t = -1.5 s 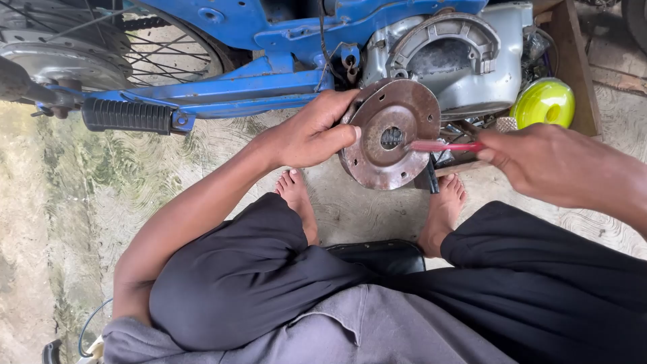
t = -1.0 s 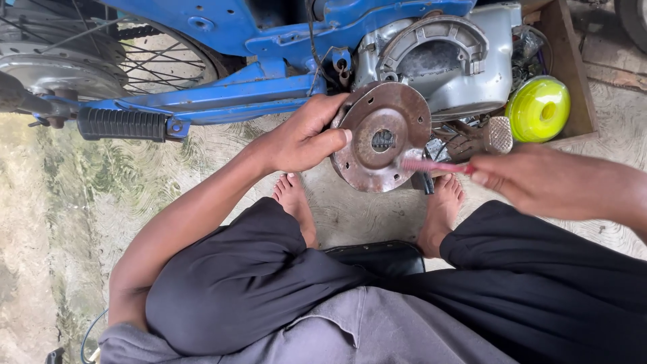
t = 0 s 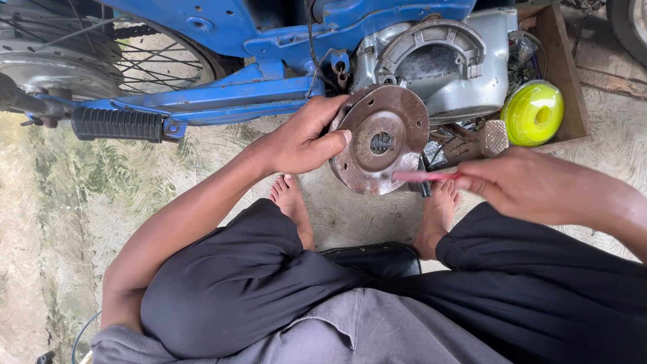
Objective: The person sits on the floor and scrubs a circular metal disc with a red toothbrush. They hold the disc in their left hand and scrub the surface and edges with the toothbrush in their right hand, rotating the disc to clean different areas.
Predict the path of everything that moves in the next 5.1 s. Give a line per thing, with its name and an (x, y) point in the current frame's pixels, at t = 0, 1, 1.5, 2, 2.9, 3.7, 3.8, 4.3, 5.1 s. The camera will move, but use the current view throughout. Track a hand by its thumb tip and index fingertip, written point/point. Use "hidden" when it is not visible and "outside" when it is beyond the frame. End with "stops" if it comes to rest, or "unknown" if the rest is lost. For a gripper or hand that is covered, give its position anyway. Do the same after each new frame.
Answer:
red toothbrush: (435, 176) (445, 150) (440, 152) (446, 143) (455, 136) (455, 139) (456, 136) (457, 128) (436, 166)
right hand: (463, 183)/(476, 198) (479, 159)/(484, 166) (472, 161)/(477, 176) (486, 142)/(491, 144) (493, 145)/(498, 145) (493, 151)/(497, 158) (493, 146)/(498, 149) (497, 136)/(505, 136) (468, 173)/(480, 186)

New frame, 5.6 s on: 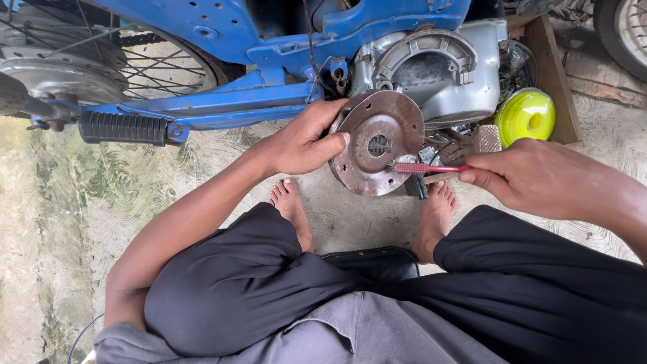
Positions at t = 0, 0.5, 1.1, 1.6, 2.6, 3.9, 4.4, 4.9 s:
red toothbrush: (436, 169) (433, 179) (437, 155) (435, 167) (413, 183) (424, 177) (432, 170) (433, 157)
right hand: (471, 175)/(483, 182) (466, 186)/(477, 198) (471, 162)/(482, 173) (467, 171)/(478, 186) (446, 186)/(457, 182) (450, 181)/(460, 184) (458, 175)/(471, 182) (460, 159)/(468, 165)

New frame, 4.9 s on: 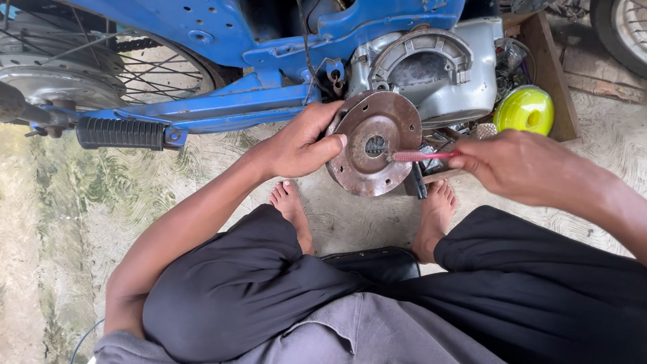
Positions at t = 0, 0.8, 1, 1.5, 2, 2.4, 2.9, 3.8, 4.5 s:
red toothbrush: (431, 156) (431, 156) (419, 177) (419, 184) (413, 190) (426, 160) (432, 151) (453, 136) (449, 138)
left hand: (342, 140)/(360, 130) (343, 140)/(358, 132) (344, 141)/(360, 132) (344, 141)/(359, 135) (341, 140)/(351, 138) (343, 141)/(355, 138) (342, 140)/(357, 134) (340, 141)/(358, 132) (341, 139)/(348, 137)
right hand: (458, 158)/(466, 164) (456, 160)/(465, 165) (445, 178)/(453, 188) (445, 188)/(461, 190) (443, 194)/(455, 195) (455, 161)/(465, 163) (465, 145)/(477, 152) (491, 144)/(505, 142) (491, 150)/(499, 145)

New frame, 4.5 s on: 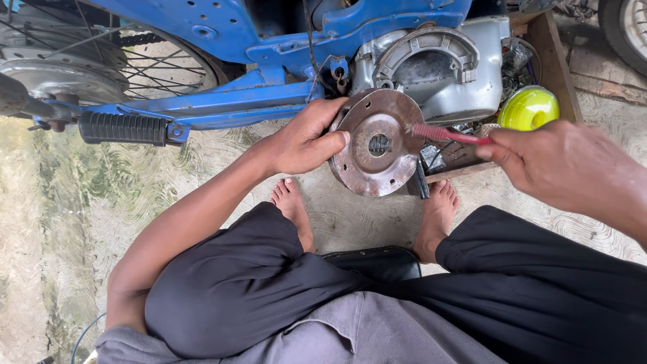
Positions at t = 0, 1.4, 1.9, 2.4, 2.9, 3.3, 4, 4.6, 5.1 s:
red toothbrush: (453, 136) (444, 150) (451, 135) (451, 144) (441, 159) (441, 157) (443, 162) (462, 124) (438, 164)
right hand: (495, 149)/(503, 144) (483, 156)/(492, 154) (486, 143)/(500, 148) (488, 153)/(493, 153) (468, 169)/(475, 175) (468, 158)/(478, 167) (472, 172)/(489, 191) (493, 136)/(503, 144) (474, 171)/(487, 187)

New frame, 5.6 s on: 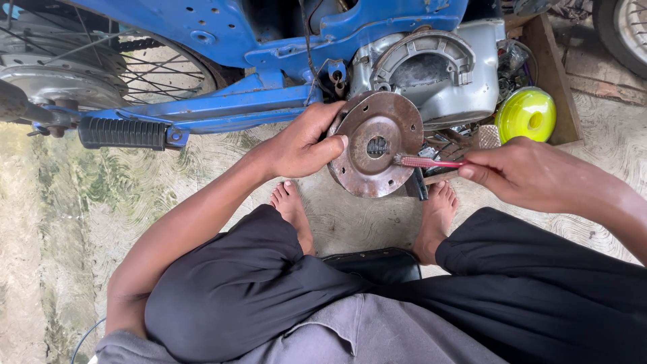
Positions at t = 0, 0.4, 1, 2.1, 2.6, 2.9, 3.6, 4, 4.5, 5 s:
red toothbrush: (438, 164) (450, 135) (443, 157) (434, 173) (435, 173) (437, 169) (435, 175) (445, 155) stops
right hand: (468, 172)/(480, 183) (478, 150)/(489, 163) (476, 163)/(489, 180) (467, 181)/(481, 192) (468, 183)/(486, 197) (471, 176)/(491, 193) (467, 183)/(487, 199) (479, 163)/(493, 172) (476, 161)/(489, 165) (477, 161)/(489, 168)

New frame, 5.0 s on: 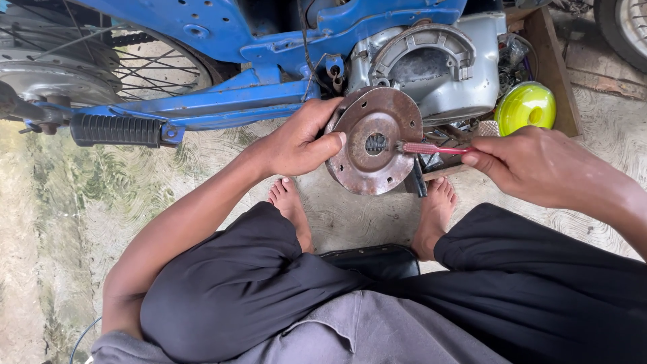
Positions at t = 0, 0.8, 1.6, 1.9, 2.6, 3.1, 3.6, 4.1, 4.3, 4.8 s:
red toothbrush: (441, 151) (463, 170) (475, 161) (441, 152) (429, 189) (409, 194) (419, 183) (422, 180) (422, 183) (434, 167)
left hand: (342, 137)/(357, 130) (347, 147)/(373, 122) (383, 111)/(390, 79) (362, 106)/(365, 96) (359, 88)/(356, 66) (346, 122)/(353, 105) (349, 121)/(356, 106) (353, 109)/(352, 96) (349, 106)/(352, 95) (356, 99)/(361, 87)
right hand: (475, 156)/(487, 163) (496, 179)/(510, 184) (525, 188)/(507, 158) (491, 178)/(487, 159) (440, 237)/(439, 219) (419, 235)/(406, 214) (430, 225)/(425, 210) (434, 222)/(427, 208) (433, 224)/(428, 208) (446, 205)/(438, 185)

